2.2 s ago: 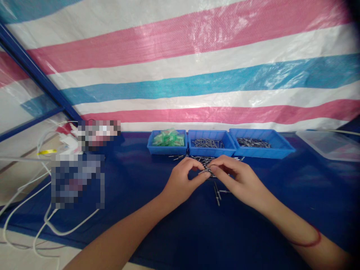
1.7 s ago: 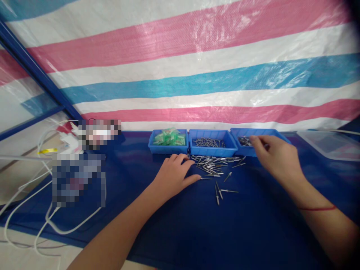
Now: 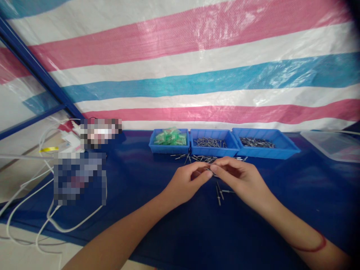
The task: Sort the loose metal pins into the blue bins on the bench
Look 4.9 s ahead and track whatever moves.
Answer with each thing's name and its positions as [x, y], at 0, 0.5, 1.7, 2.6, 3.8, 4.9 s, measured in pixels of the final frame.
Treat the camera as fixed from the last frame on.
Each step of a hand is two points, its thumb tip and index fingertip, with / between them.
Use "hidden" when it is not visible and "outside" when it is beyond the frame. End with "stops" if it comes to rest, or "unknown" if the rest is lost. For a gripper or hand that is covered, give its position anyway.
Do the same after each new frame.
pile of loose metal pins: [204, 159] [204, 159] [204, 159] [205, 166] [208, 168] [210, 168]
left hand: [212, 174]/[213, 172] [210, 173]/[205, 171] [227, 204]/[229, 191] [205, 186]/[194, 161] [202, 169]/[191, 157] [202, 175]/[191, 162]
right hand: [212, 168]/[212, 172] [213, 171]/[208, 172] [233, 149]/[229, 152] [222, 184]/[220, 161] [225, 170]/[225, 162] [233, 170]/[225, 167]

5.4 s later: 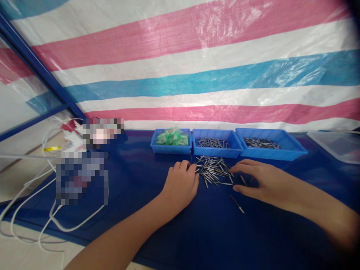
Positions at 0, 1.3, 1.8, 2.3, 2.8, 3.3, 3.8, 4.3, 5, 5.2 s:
metal pin: hidden [209, 172] [209, 174] [209, 162] [250, 141] hidden hidden hidden hidden hidden
metal pin: [237, 204] [237, 204] [237, 204] [237, 204] [237, 204] [237, 204] [227, 209] [211, 173] [211, 167] [213, 164]
left hand: [198, 175]/[197, 167] [213, 176]/[213, 169] [216, 177]/[215, 179] [208, 169]/[206, 163] [227, 210]/[232, 199] [233, 217]/[240, 206] [230, 208]/[226, 204] [211, 173]/[212, 172] [208, 166]/[208, 165] [207, 166]/[207, 166]
right hand: [235, 185]/[228, 175] [215, 172]/[215, 176] [215, 176]/[211, 175] [216, 168]/[216, 177] [257, 139]/[247, 144] [236, 150]/[232, 155] [230, 155]/[227, 161] [212, 175]/[211, 183] [212, 173]/[208, 174] [218, 171]/[215, 169]

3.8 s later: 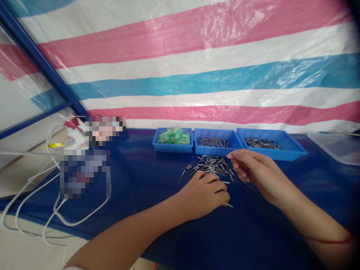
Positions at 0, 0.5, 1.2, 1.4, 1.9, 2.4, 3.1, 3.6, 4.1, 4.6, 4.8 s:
metal pin: [229, 205] [214, 170] [214, 164] [216, 161] [261, 139] hidden hidden hidden hidden hidden hidden
metal pin: hidden hidden hidden hidden hidden [198, 171] [206, 169] [215, 163] [225, 158] hidden hidden
left hand: [231, 205]/[227, 201] [213, 171]/[214, 169] [211, 164]/[211, 163] [209, 163]/[210, 163] [200, 165]/[196, 164] [195, 171]/[193, 173] [202, 168]/[201, 170] [213, 162]/[209, 156] [215, 162]/[213, 151] [199, 173]/[196, 168] [197, 171]/[193, 170]
right hand: [232, 153]/[230, 159] [215, 172]/[214, 179] [215, 170]/[211, 171] [220, 168]/[218, 166] [266, 137]/[263, 139] [234, 156]/[230, 154] [213, 172]/[208, 172] [217, 170]/[212, 174] [235, 156]/[236, 164] [250, 141]/[249, 135] [231, 155]/[228, 155]

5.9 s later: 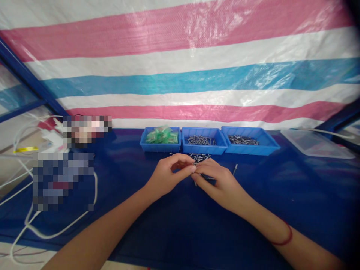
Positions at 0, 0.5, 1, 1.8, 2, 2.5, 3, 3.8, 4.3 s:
metal pin: hidden hidden hidden [191, 168] [193, 165] [195, 165] [201, 163] hidden hidden
metal pin: hidden hidden hidden hidden hidden hidden hidden [186, 168] [194, 164]
left hand: [194, 170]/[193, 163] [194, 167]/[190, 150] [184, 166]/[184, 161] [189, 165]/[186, 166] [190, 163]/[190, 162] [193, 163]/[192, 163] [196, 165]/[196, 166] [188, 171]/[185, 169] [191, 166]/[190, 167]
right hand: [194, 175]/[192, 181] [205, 168]/[205, 172] [233, 139]/[238, 132] [197, 169]/[193, 171] [197, 169]/[194, 172] [197, 169]/[194, 173] [205, 167]/[205, 168] [215, 153]/[213, 145] [200, 165]/[198, 159]

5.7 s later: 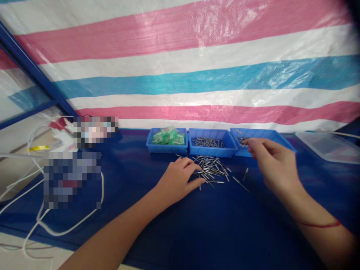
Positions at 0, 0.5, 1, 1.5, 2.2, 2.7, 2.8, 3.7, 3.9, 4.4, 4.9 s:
metal pin: hidden hidden hidden [208, 176] [209, 165] [209, 171] [210, 171] [244, 142] hidden hidden hidden
metal pin: hidden hidden hidden hidden hidden hidden hidden hidden [196, 170] [204, 170] [205, 168]
left hand: [205, 182]/[203, 171] [205, 188]/[199, 183] [211, 188]/[209, 178] [207, 179]/[206, 178] [207, 171]/[206, 166] [213, 176]/[211, 174] [213, 177]/[210, 176] [196, 171]/[195, 169] [194, 170]/[192, 170] [204, 168]/[202, 163] [203, 167]/[203, 166]
right hand: [251, 145]/[242, 146] [245, 143]/[240, 147] [222, 159]/[218, 162] [214, 168]/[211, 171] [214, 165]/[211, 168] [214, 170]/[210, 170] [214, 172]/[209, 170] [248, 138]/[240, 144] [225, 154]/[223, 161] [206, 175]/[201, 179] [205, 174]/[202, 174]

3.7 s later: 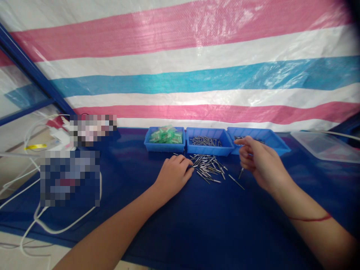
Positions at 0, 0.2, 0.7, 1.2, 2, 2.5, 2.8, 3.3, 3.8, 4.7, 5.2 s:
metal pin: hidden [193, 168] [200, 168] [201, 166] [215, 158] hidden hidden hidden hidden hidden hidden
metal pin: hidden hidden hidden hidden hidden hidden [206, 176] [202, 168] [200, 165] [208, 165] [249, 139]
left hand: [193, 170]/[192, 168] [191, 168]/[189, 168] [200, 166]/[198, 161] [199, 165]/[199, 164] [205, 172]/[205, 167] [207, 184]/[208, 180] [205, 182]/[202, 179] [201, 167]/[201, 168] [198, 163]/[197, 156] [203, 169]/[203, 168] [206, 183]/[208, 171]
right hand: [243, 137]/[236, 143] [221, 153]/[219, 160] [202, 173]/[198, 177] [201, 171]/[198, 172] [221, 159]/[223, 165] [234, 145]/[237, 139] [218, 158]/[216, 153] [206, 169]/[202, 170] [203, 171]/[202, 181] [210, 169]/[209, 168] [255, 136]/[250, 142]

